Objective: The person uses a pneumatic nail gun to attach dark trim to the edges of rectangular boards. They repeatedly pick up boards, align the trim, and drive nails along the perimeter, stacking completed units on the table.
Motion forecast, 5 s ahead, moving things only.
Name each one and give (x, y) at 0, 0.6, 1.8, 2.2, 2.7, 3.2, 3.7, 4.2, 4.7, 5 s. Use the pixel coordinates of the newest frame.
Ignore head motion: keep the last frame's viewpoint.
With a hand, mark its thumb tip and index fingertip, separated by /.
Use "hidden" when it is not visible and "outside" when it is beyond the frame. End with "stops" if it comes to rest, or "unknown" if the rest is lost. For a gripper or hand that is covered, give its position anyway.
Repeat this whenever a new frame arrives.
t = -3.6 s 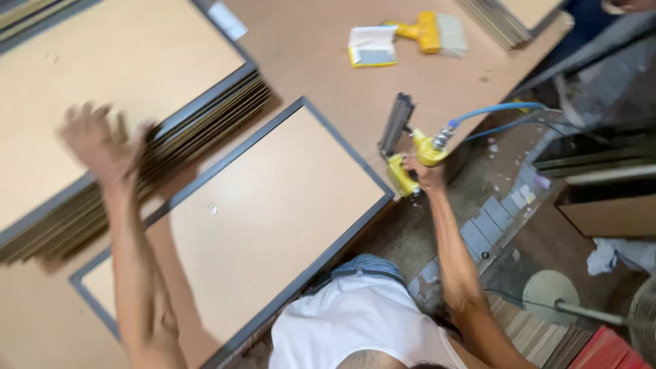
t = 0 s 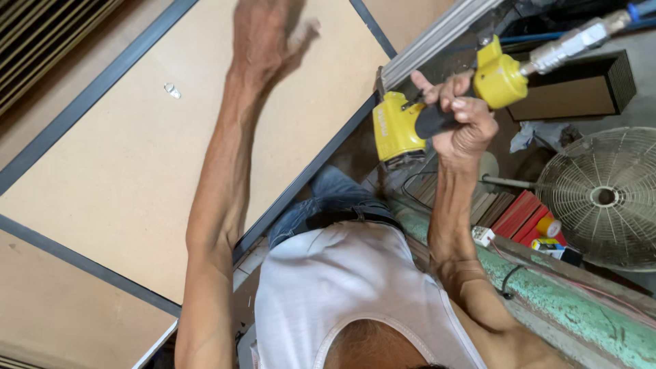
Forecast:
yellow pneumatic nail gun: (441, 103) (349, 62) (318, 55) (274, 10) outside outside (350, 32) (376, 7) outside outside
rectangular board with dark trim: (190, 138) (212, 120) (212, 120) (212, 120) (212, 120) (212, 120) (222, 113) (215, 131) (214, 140) (210, 142)
left hand: (314, 33)/outside (335, 135)/(306, 76) (301, 113)/(278, 80) (274, 85)/(243, 57) (259, 66)/(227, 48) (254, 71)/(227, 44) (228, 109)/(185, 70) (157, 101)/(127, 72) (162, 92)/(139, 75) (163, 88)/(136, 59)
right hand: (458, 103)/(459, 91) (331, 46)/(333, 33) (310, 78)/(319, 53) (266, 30)/outside (242, 4)/outside (244, 5)/outside (336, 59)/(338, 22) (373, 15)/(384, 7) outside outside

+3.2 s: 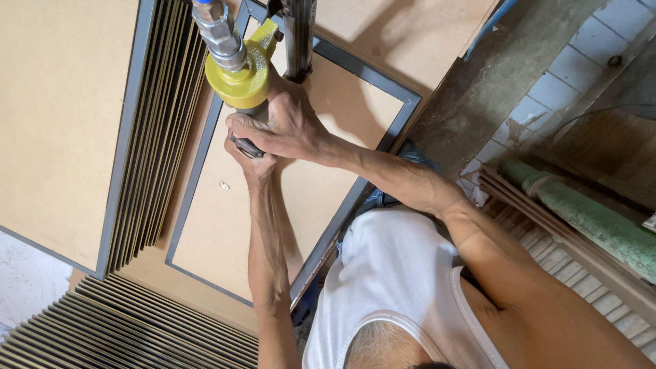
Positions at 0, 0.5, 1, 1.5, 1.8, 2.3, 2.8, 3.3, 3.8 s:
yellow pneumatic nail gun: (256, 82) (328, 98) (355, 53) (281, 57) (269, 63) (265, 101) (211, 183) (218, 185) (300, 196)
rectangular board with dark trim: (282, 164) (280, 163) (280, 178) (282, 190) (279, 194) (282, 190) (275, 202) (282, 194) (284, 172)
left hand: (274, 145)/(256, 122) (272, 173)/(235, 156) (229, 179)/(206, 169) (228, 176)/(212, 169) (226, 174)/(205, 163) (234, 170)/(213, 161) (208, 190)/(201, 189) (217, 180)/(216, 184) (218, 169)/(204, 175)
right hand: (234, 124)/(238, 71) (324, 127)/(314, 95) (354, 62)/(363, 49) (303, 77)/(293, 66) (285, 76)/(272, 56) (282, 118)/(279, 107) (229, 198)/(217, 187) (237, 202)/(232, 198) (313, 212)/(320, 211)

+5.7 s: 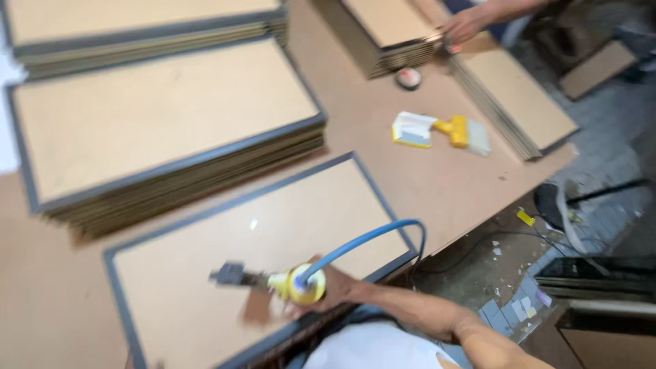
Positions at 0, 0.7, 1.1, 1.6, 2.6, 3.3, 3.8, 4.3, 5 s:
yellow pneumatic nail gun: (277, 284) (200, 229) (163, 230) (181, 263) (178, 279) (241, 164) (269, 143) (323, 205) (246, 326)
left hand: (161, 336)/(138, 323) (185, 332)/(150, 311) (196, 330)/(154, 308) (207, 318)/(154, 301) (212, 317)/(160, 295) (250, 352)/(195, 328) (270, 354)/(209, 324) (272, 353)/(211, 331) (279, 346)/(216, 326)
right hand: (300, 310)/(289, 297) (219, 239)/(221, 237) (181, 234)/(185, 231) (201, 274)/(205, 264) (203, 290)/(208, 283) (258, 165)/(256, 166) (275, 143)/(275, 142) (333, 178)/(310, 169) (257, 326)/(249, 315)

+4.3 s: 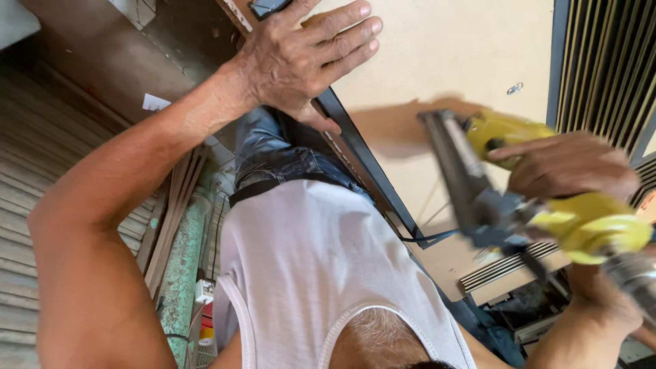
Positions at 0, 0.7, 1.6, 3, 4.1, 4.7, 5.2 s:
yellow pneumatic nail gun: (518, 184) (441, 175) (480, 266) (463, 252) (451, 262) (440, 256) (439, 242)
rectangular board with dark trim: (436, 77) (436, 77) (436, 77) (438, 99) (448, 172) (525, 204) hidden
left hand: (330, 128)/(363, 45) (338, 135)/(369, 51) (384, 189)/(411, 158) (384, 181)/(420, 145) (386, 229)/(436, 212) (549, 245)/(548, 243) unknown
right hand: (567, 212)/(591, 184) (476, 229)/(476, 202) (475, 310)/(494, 281) (455, 259)/(463, 263) (452, 264)/(452, 264) (443, 258)/(443, 259) (441, 246)/(439, 247)

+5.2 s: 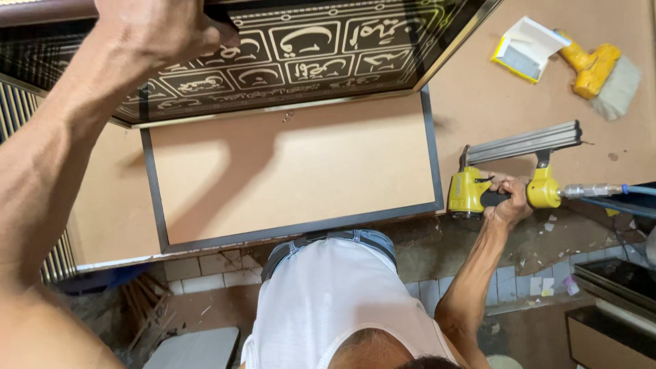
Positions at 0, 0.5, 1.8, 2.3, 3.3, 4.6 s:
yellow pneumatic nail gun: (507, 176) (505, 176) (492, 180) (492, 180) (492, 179) (439, 286)
rectangular board with dark trim: hidden outside outside outside outside (263, 145)
right hand: (517, 177)/(519, 180) (509, 175)/(519, 179) (489, 181)/(499, 183) (493, 181)/(500, 184) (491, 183)/(498, 184) (428, 297)/(435, 298)

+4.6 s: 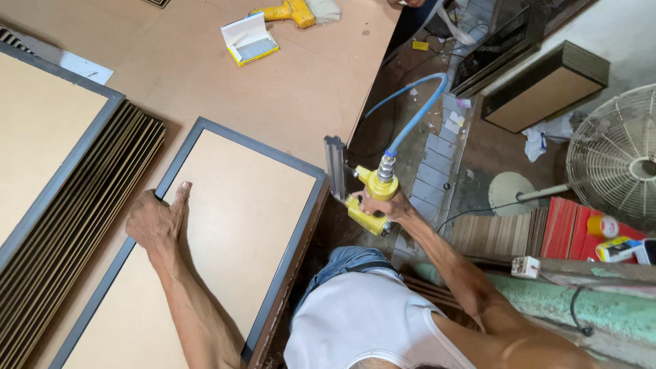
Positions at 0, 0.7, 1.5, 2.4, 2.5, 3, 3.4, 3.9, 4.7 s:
yellow pneumatic nail gun: (361, 192) (322, 262) (317, 187) (261, 179) (262, 178) (257, 184) (197, 161) (200, 156) (227, 172)
rectangular board with dark trim: (195, 261) (208, 242) (177, 282) (209, 249) (209, 249) (209, 249) (209, 249) (209, 249) (200, 266)
left hand: (191, 186)/(159, 206) (186, 180)/(161, 208) (260, 209)/(227, 185) (258, 232)/(251, 214) (257, 232)/(250, 214) (250, 233)/(242, 222) (207, 216)/(191, 197) (205, 212)/(192, 190) (146, 244)/(119, 255)
right hand: (364, 203)/(367, 199) (326, 274)/(324, 259) (332, 205)/(323, 197) (241, 195)/(248, 174) (242, 196)/(247, 177) (238, 201)/(241, 181) (179, 179)/(189, 164) (176, 172)/(183, 155) (221, 178)/(231, 171)

